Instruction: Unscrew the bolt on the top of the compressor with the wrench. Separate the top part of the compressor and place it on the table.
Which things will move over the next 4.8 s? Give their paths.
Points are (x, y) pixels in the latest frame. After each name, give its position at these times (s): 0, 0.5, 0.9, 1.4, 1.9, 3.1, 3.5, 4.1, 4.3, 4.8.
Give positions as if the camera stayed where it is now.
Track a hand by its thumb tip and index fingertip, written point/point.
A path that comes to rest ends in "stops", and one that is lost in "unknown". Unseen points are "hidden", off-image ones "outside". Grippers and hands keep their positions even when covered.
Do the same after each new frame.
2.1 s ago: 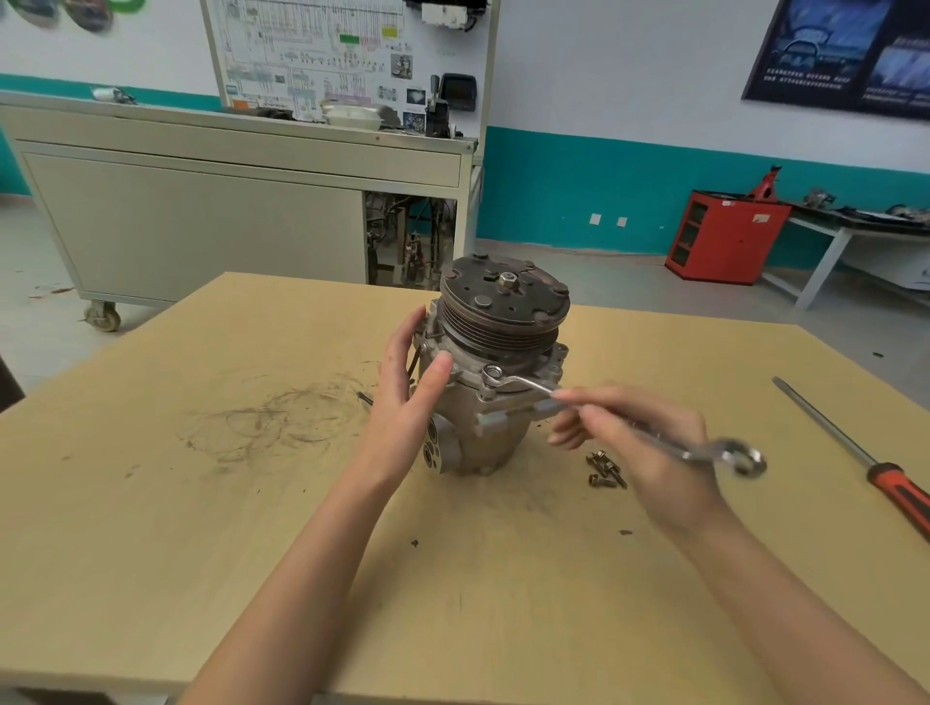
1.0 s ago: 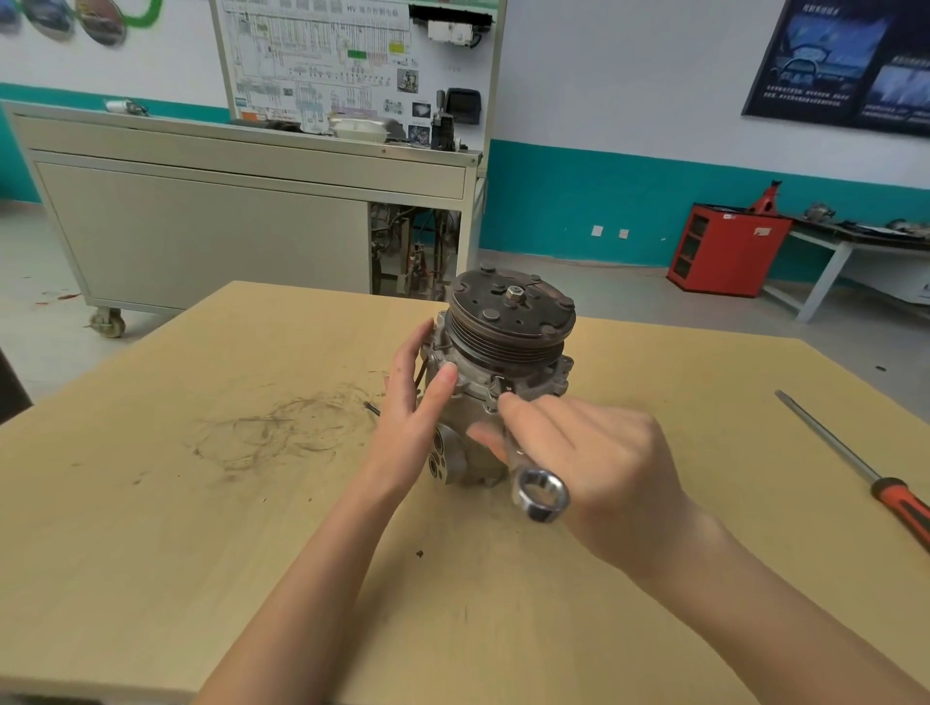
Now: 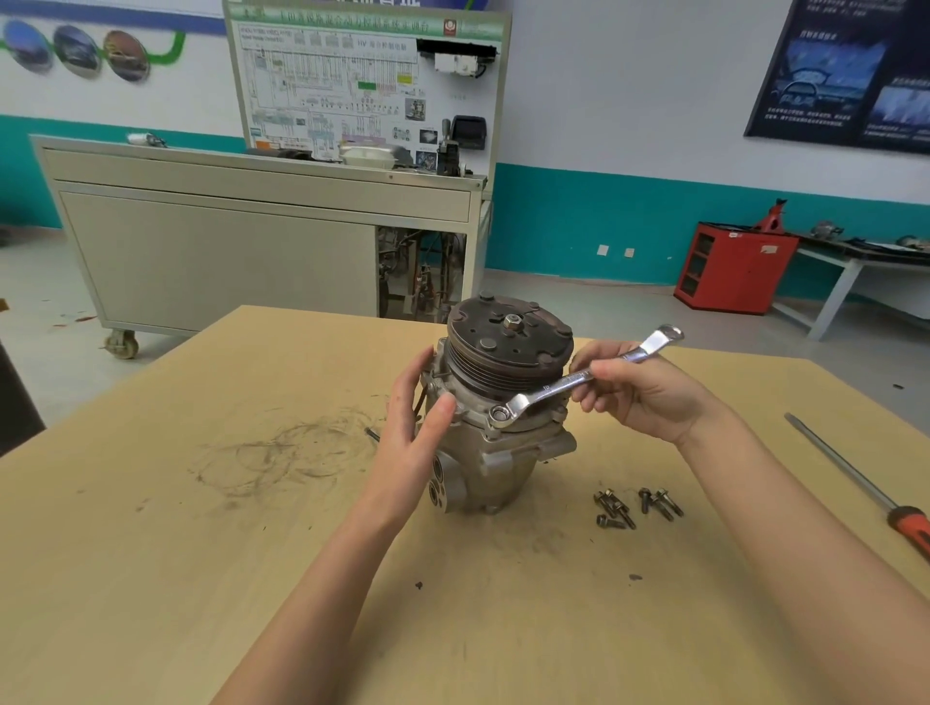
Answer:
silver ring wrench: (584, 376) (527, 418) (584, 344) (649, 484) (747, 523) stops
compressor top part with black pulley: (504, 360) (504, 360) (504, 360) (504, 360) (504, 360) (505, 352) (502, 307) (240, 339) (216, 406) (220, 427)
small steel flange bolt: (500, 416) (490, 426) (542, 373) (625, 490) (638, 497) stops
left hand: (452, 392)/(435, 344) (448, 394)/(434, 344) (448, 394)/(434, 344) (445, 395)/(435, 345) (450, 402)/(435, 344) (524, 381)/(489, 311) (521, 319)/(485, 249) (223, 322)/(223, 262) (209, 388)/(203, 333) (211, 424)/(204, 368)
right hand: (569, 359)/(568, 364) (484, 421)/(488, 396) (540, 364)/(545, 364) (620, 491)/(617, 490) (720, 491)/(696, 470) (493, 395)/(522, 319) (497, 330)/(526, 237) (215, 340)/(269, 247) (194, 408)/(244, 327) (193, 442)/(261, 356)

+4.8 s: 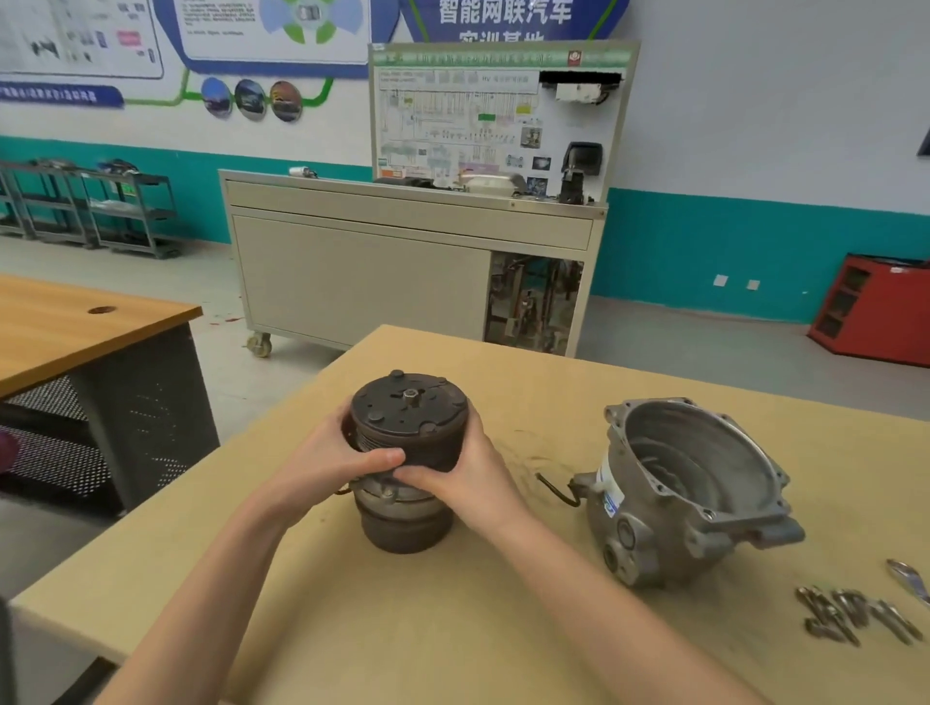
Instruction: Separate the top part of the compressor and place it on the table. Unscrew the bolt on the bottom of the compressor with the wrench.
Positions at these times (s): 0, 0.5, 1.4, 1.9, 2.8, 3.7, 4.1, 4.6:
silver ring wrench: (915, 584) (915, 584) (915, 584) (915, 584) (915, 584) outside outside outside
gray metal compressor housing: (683, 494) (683, 494) (742, 592) (757, 611) (757, 568) (735, 597) stops
left hand: (411, 459)/(396, 398) (539, 408)/(561, 440) (659, 587)/(702, 505) (628, 547)/(610, 527) (753, 661)/(705, 514) (610, 654)/(598, 538) (550, 594)/(588, 573) (846, 614)/(803, 480)
right hand: (389, 472)/(442, 391) (713, 368)/(748, 387) (807, 589)/(794, 589) (895, 581)/(799, 562) (767, 616)/(808, 494) outside outside outside/(927, 580)

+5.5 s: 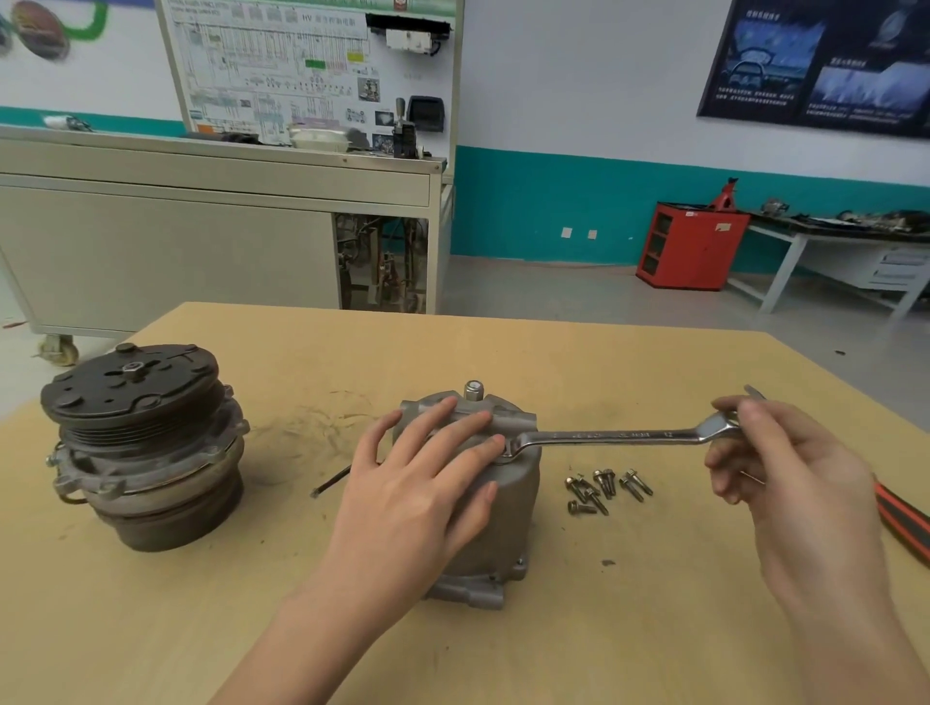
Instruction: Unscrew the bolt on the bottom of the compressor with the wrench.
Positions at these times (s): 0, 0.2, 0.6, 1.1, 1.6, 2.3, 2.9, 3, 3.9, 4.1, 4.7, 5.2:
silver ring wrench: (622, 438) (616, 428) (568, 383) (440, 381) (575, 550) (509, 378) (584, 459) (605, 482) (471, 516) (607, 469) (598, 433) (593, 412)
brass-colored hex bolt: (509, 449) (508, 447) (509, 434) (503, 442) (499, 445) (511, 448) (501, 443) (499, 441) (486, 448) (494, 445) (502, 442) (507, 439)
left hand: (484, 473)/(488, 445) (485, 471)/(488, 442) (491, 470)/(493, 441) (454, 472)/(469, 442) (394, 423)/(387, 356) (318, 386)/(344, 381) (332, 395)/(363, 393) (320, 382)/(352, 383) (433, 494)/(431, 416) (415, 484)/(418, 388) (404, 484)/(395, 405) (413, 481)/(406, 376)
right hand: (743, 402)/(710, 408) (715, 390)/(694, 391) (615, 329)/(612, 330) (375, 318)/(375, 307) (625, 574)/(628, 612) (492, 309)/(494, 307) unknown

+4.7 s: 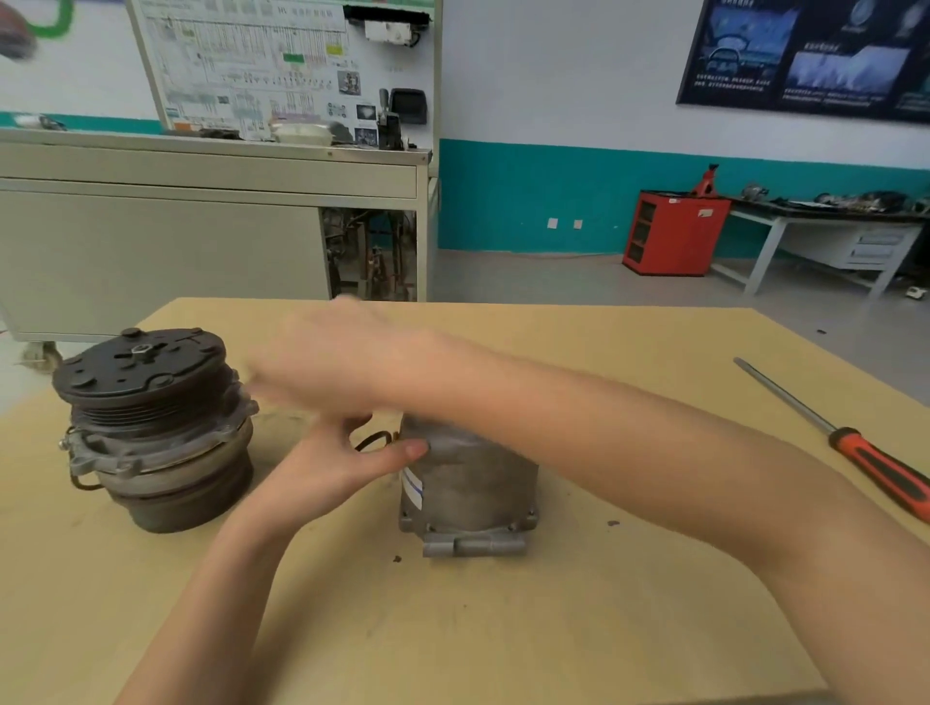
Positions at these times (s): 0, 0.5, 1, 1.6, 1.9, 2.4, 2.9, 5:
silver ring wrench: (605, 391) (597, 376) (450, 419) (479, 340) (362, 467) (504, 347) (591, 410) (490, 351)
left hand: (419, 448)/(404, 378) (428, 444)/(413, 349) (342, 470)/(363, 462) (429, 447)/(416, 352) (420, 432)/(404, 373) (432, 444)/(420, 354) (428, 443)/(419, 358) (466, 460)/(455, 341)

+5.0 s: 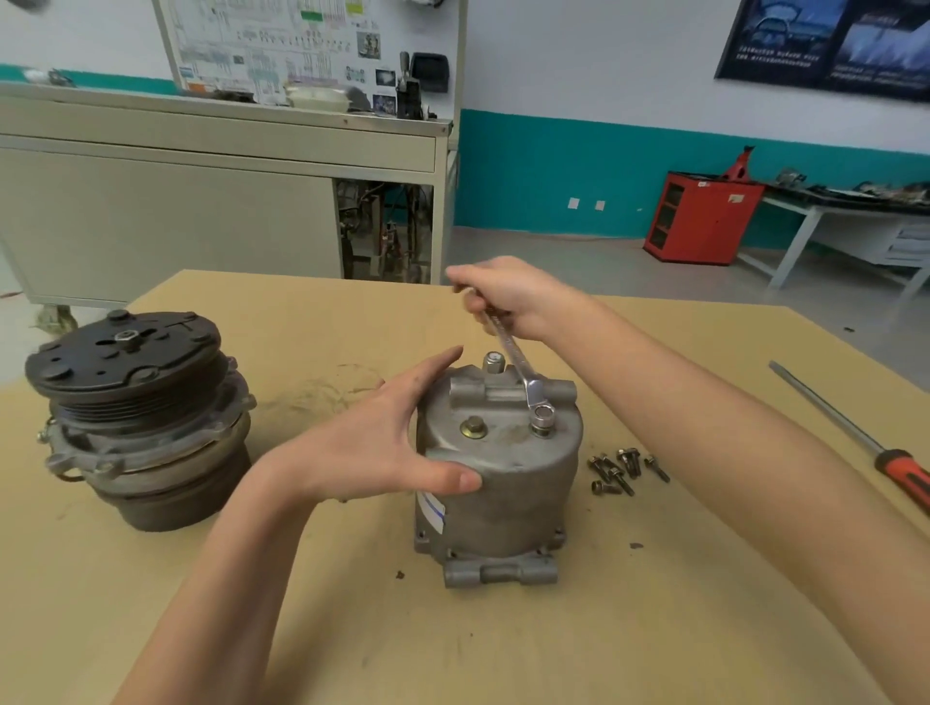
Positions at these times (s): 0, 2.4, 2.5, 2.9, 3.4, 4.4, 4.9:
silver ring wrench: (510, 350) (705, 448) (688, 395) (496, 345) (740, 455) (732, 434) (510, 338)
brass-colored hex bolt: (542, 417) (566, 428) (561, 425) (566, 431) (590, 428) (580, 425) (565, 426)
right hand: (449, 275)/(458, 295) (806, 429)/(814, 471) (806, 331)/(816, 347) (374, 232)/(400, 261) (823, 426)/(892, 500) (888, 380)/(914, 414) (419, 216)/(423, 252)

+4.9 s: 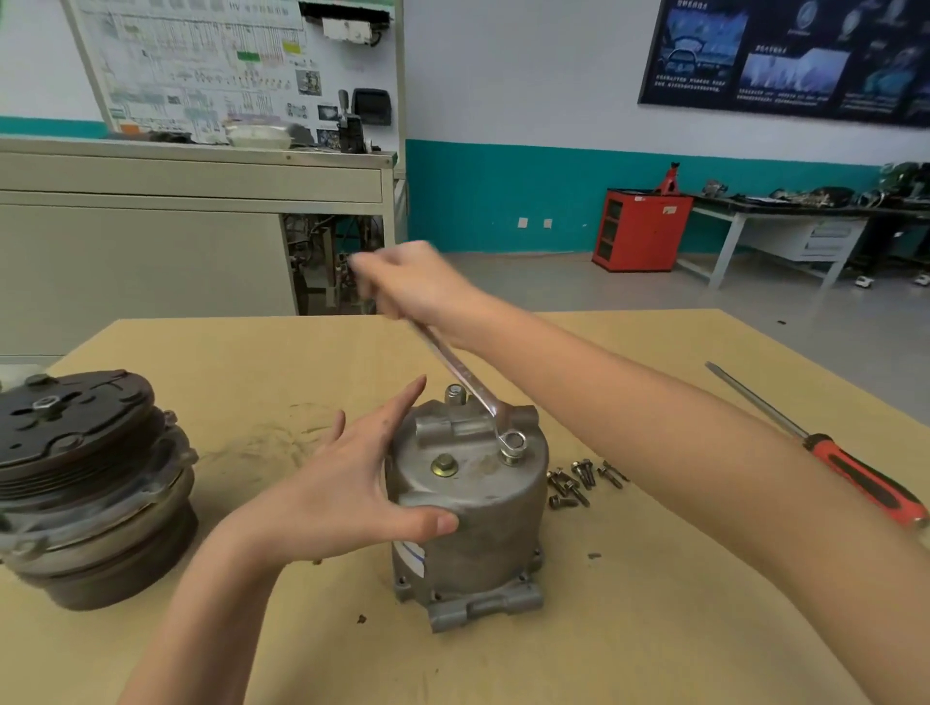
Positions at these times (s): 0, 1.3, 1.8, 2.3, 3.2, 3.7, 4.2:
silver ring wrench: (453, 366) (578, 570) (465, 358) (630, 495) (564, 447) (640, 372) (628, 422)
brass-colored hex bolt: (513, 446) (513, 448) (512, 442) (524, 447) (508, 447) (589, 406) (598, 485)
right hand: (354, 256)/(360, 291) (478, 489)/(494, 494) (380, 249)/(386, 272) (637, 510)/(636, 531) (496, 458)/(503, 436) (584, 387)/(595, 391) (597, 415)/(599, 450)

